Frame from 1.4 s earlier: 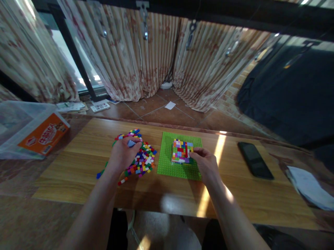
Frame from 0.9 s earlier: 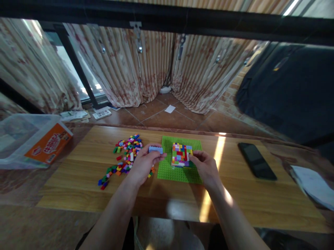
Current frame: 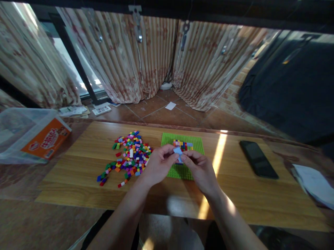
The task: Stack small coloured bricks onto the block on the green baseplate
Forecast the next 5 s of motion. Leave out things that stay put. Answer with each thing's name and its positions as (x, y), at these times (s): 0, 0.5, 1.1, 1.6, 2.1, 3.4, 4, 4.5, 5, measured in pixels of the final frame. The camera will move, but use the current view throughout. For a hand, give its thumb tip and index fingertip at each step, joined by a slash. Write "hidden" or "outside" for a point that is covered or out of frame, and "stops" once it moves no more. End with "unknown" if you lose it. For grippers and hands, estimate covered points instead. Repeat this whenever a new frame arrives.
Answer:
light blue brick: (178, 150) (200, 144) (188, 159) (183, 159) (182, 158) (185, 158) (183, 158) hidden hidden
light blue brick: (178, 158) (168, 150) (166, 157) (170, 162) (174, 163) (173, 157) (172, 157) (153, 146) (133, 140)
left hand: (181, 156)/(181, 157) (172, 149)/(171, 151) (167, 151)/(168, 153) (170, 155)/(170, 161) (174, 156)/(172, 163) (175, 150)/(170, 159) (173, 150)/(168, 159) (151, 140)/(150, 148) (131, 135)/(129, 144)
right hand: (181, 156)/(178, 156) (201, 150)/(199, 147) (193, 160)/(191, 161) (188, 160)/(187, 161) (187, 159)/(183, 160) (200, 151)/(199, 150) (184, 151)/(191, 150) (184, 152)/(191, 150) (148, 180)/(143, 180)

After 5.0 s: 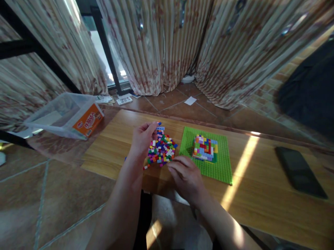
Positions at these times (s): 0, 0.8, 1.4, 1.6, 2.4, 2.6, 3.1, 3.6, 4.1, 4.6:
light blue brick: (161, 128) (161, 129) (169, 132) (169, 132) (168, 133) (168, 132) (167, 132) (165, 131) (161, 130) (157, 130)
small yellow brick: hidden (182, 152) (216, 144) (217, 145) (213, 146) (216, 147) (214, 148) hidden hidden hidden
left hand: (160, 123)/(156, 132) (159, 125)/(157, 132) (168, 127)/(167, 132) (169, 127)/(167, 133) (168, 128)/(167, 133) (167, 128)/(166, 132) (167, 128)/(166, 132) (164, 127)/(163, 132) (159, 125)/(158, 133) (155, 125)/(154, 133)
right hand: (171, 167)/(166, 166) (183, 155)/(179, 154) (221, 148)/(215, 146) (221, 147)/(217, 146) (214, 147)/(214, 147) (216, 146)/(217, 145) (214, 147)/(217, 145) (223, 143)/(224, 143) (174, 162)/(170, 159) (168, 159)/(164, 158)

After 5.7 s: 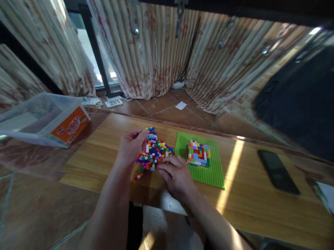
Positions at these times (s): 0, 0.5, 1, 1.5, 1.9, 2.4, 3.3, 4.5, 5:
light blue brick: (151, 136) (155, 136) (156, 136) (156, 136) (157, 136) (160, 139) (176, 154) (165, 170) (204, 164)
small lilac brick: (158, 165) (209, 153) (207, 153) (207, 156) (208, 156) (207, 155) hidden hidden hidden
left hand: (150, 131)/(149, 138) (152, 132)/(151, 139) (154, 132)/(153, 141) (154, 132)/(153, 141) (155, 132)/(154, 139) (159, 135)/(159, 138) (175, 156)/(179, 156) (162, 140)/(162, 138) (173, 150)/(175, 150)
right hand: (160, 169)/(157, 169) (213, 155)/(210, 154) (210, 155)/(208, 155) (208, 155)/(210, 155) (208, 155)/(210, 154) (209, 154)/(211, 154) (183, 160)/(180, 154) (170, 173)/(165, 171) (212, 166)/(209, 166)

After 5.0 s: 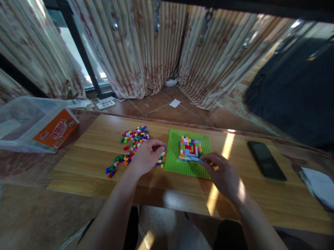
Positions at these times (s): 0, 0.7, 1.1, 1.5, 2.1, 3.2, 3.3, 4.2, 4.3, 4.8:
left hand: (164, 148)/(167, 148) (186, 151)/(177, 138) (192, 154)/(180, 137) (193, 154)/(180, 137) (189, 147)/(174, 135) (119, 125)/(120, 126) (117, 125)/(118, 126) (101, 127)/(101, 127) (98, 128)/(99, 128) (97, 129)/(97, 128)
right hand: (203, 161)/(200, 161) (202, 158)/(200, 160) (202, 159)/(200, 159) (202, 155)/(203, 160) (215, 147)/(214, 157) (145, 173)/(141, 171) (145, 172)/(141, 172) (137, 171)/(132, 172) (140, 167)/(133, 166) (125, 166)/(125, 166)

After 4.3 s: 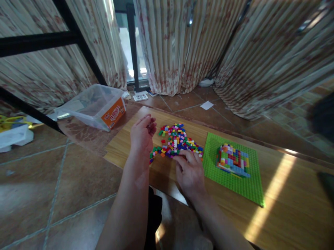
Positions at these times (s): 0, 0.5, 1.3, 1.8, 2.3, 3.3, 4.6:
small orange brick: hidden hidden (257, 159) (254, 166) (249, 165) hidden hidden
left hand: (151, 116)/(151, 116) (150, 117)/(150, 116) (170, 121)/(172, 119) (188, 126)/(188, 123) (187, 125)/(187, 123) (176, 123)/(174, 121) (165, 143)/(165, 145)
right hand: (178, 161)/(171, 158) (162, 156)/(162, 156) (263, 160)/(263, 158) (257, 168)/(253, 166) (252, 166)/(249, 164) (262, 162)/(258, 164) (259, 162)/(260, 163)

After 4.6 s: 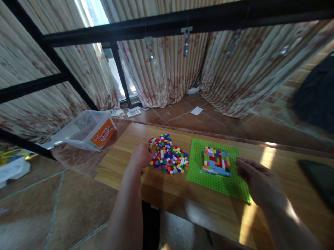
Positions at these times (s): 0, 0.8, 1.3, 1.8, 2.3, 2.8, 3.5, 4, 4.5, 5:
small red brick: hidden (206, 163) (214, 166) (237, 165) (229, 166) stops
small blue brick: hidden hidden hidden hidden hidden hidden hidden hidden (156, 141) (204, 159)
left hand: (152, 155)/(153, 157) (207, 164)/(206, 161) (217, 168)/(215, 166) (201, 158)/(200, 160) (203, 162)/(202, 164) (204, 164)/(204, 167) (149, 145)/(150, 142) (152, 143)/(154, 140) (156, 143)/(155, 143) (205, 160)/(206, 158)
right hand: (236, 161)/(238, 161) (212, 170)/(207, 164) (218, 171)/(211, 165) (241, 166)/(238, 166) (230, 167)/(230, 168) (228, 166)/(230, 168) (236, 163)/(235, 167) (232, 162)/(232, 166) (237, 160)/(237, 164) (234, 161)/(232, 159)

